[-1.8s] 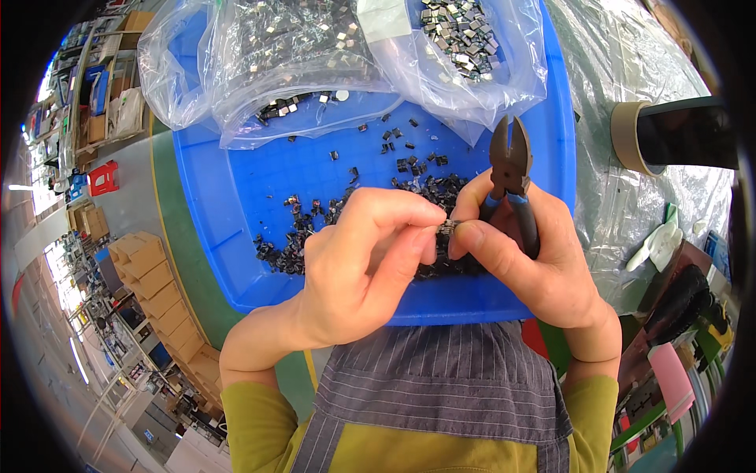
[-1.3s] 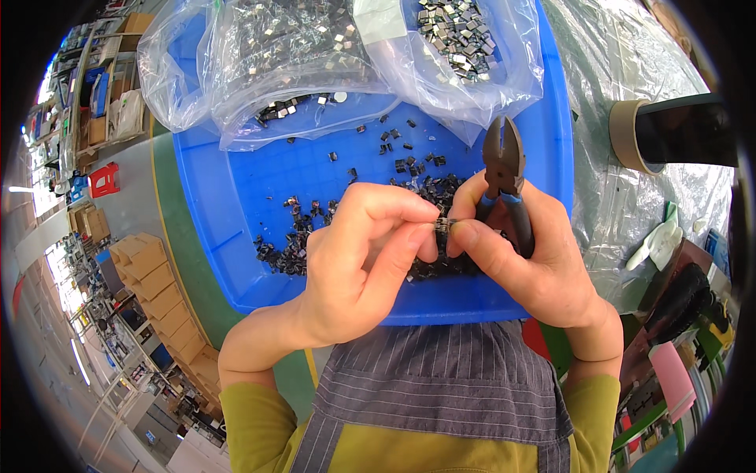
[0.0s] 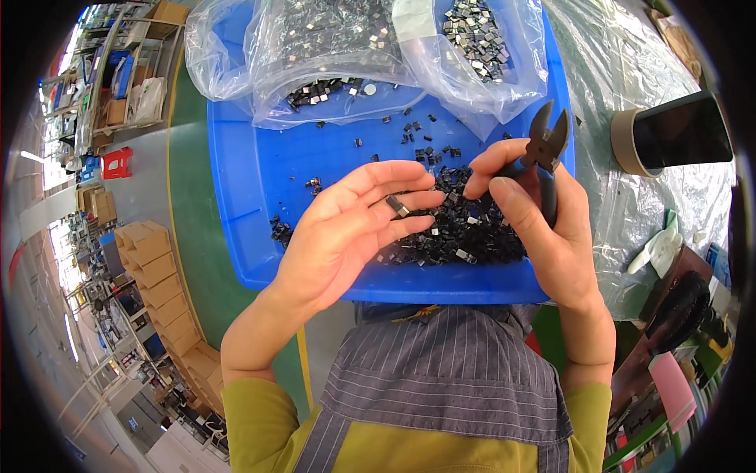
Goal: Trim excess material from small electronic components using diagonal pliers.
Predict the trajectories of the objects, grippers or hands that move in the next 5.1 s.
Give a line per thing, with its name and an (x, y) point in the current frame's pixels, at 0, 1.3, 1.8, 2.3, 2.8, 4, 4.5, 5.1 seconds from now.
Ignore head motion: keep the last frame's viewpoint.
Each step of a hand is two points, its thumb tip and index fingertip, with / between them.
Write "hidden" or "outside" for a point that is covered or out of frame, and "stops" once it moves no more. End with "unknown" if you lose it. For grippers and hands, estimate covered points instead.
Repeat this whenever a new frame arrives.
diagonal pliers with black and blue handles: (540, 157) (460, 199) (475, 196) (471, 198) (470, 197) (472, 205) (468, 214) (444, 224)
small black and silver electronic component: (397, 206) (413, 181) (428, 182) (424, 186) (422, 187) (427, 186) (428, 196) (416, 208)
left hand: (394, 203)/(419, 167) (407, 188)/(405, 131) (401, 163)/(441, 154) (423, 196)/(429, 135) (423, 197)/(432, 140) (421, 196)/(437, 143) (416, 205)/(447, 172) (401, 213)/(432, 193)
right hand: (496, 179)/(484, 158) (455, 224)/(448, 187) (459, 221)/(453, 180) (453, 227)/(443, 175) (456, 225)/(446, 176) (452, 224)/(454, 191) (445, 235)/(453, 212) (435, 247)/(449, 230)

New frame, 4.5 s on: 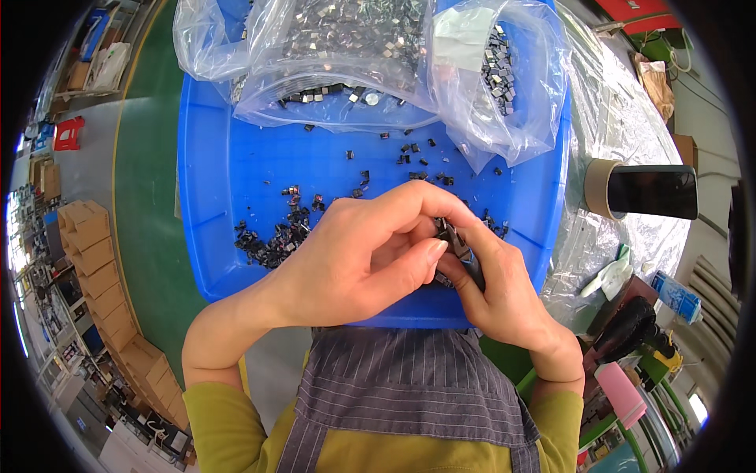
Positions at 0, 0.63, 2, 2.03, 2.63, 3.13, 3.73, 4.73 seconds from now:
diagonal pliers with black and blue handles: (461, 247) (436, 254) (443, 252) (442, 252) (438, 253) (442, 246) (437, 248) (438, 239)
small black and silver electronic component: (442, 235) (423, 242) (426, 233) (426, 233) (427, 232) (420, 230) (418, 233) (407, 232)
left hand: (432, 244)/(460, 212) (408, 246)/(439, 229) (407, 227)/(403, 209) (406, 226)/(402, 209) (411, 228)/(406, 211) (410, 234)/(417, 225) (403, 229)/(407, 221) (390, 221)/(408, 215)
right hand: (435, 264)/(448, 244) (426, 275)/(439, 260) (432, 277)/(432, 254) (431, 276)/(432, 254) (427, 281)/(429, 260) (430, 281)/(438, 269) (430, 270)/(445, 248) (465, 254)/(456, 207)

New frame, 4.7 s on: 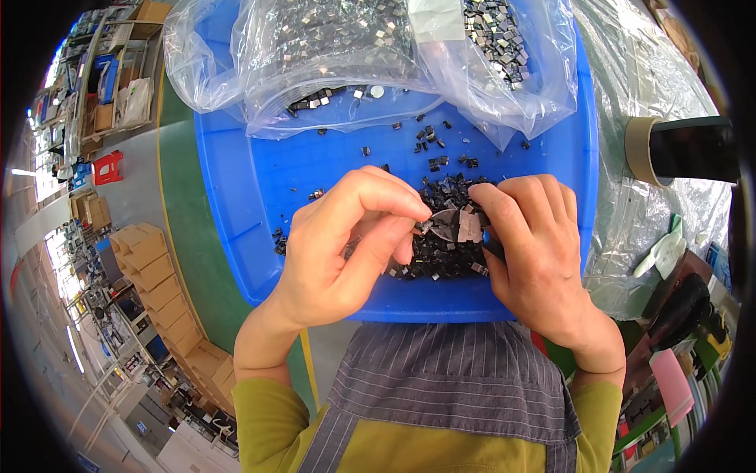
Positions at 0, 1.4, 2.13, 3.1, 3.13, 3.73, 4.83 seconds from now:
diagonal pliers with black and blue handles: (468, 227) (461, 223) (450, 216) (462, 221) (461, 221) (461, 216) (467, 225)
small black and silver electronic component: (421, 226) (426, 219) (419, 207) (424, 209) (424, 210) (423, 212) (423, 223)
left hand: (403, 215)/(419, 207) (403, 212)/(420, 204) (402, 207)/(414, 194) (406, 192)/(439, 197) (405, 190)/(440, 196) (413, 221)/(433, 185) (409, 227)/(430, 202)
right hand: (500, 240)/(480, 191) (494, 218)/(488, 179) (486, 222)/(474, 189) (487, 225)/(486, 209) (487, 226)/(487, 210) (493, 231)/(476, 190) (484, 244)/(474, 212)

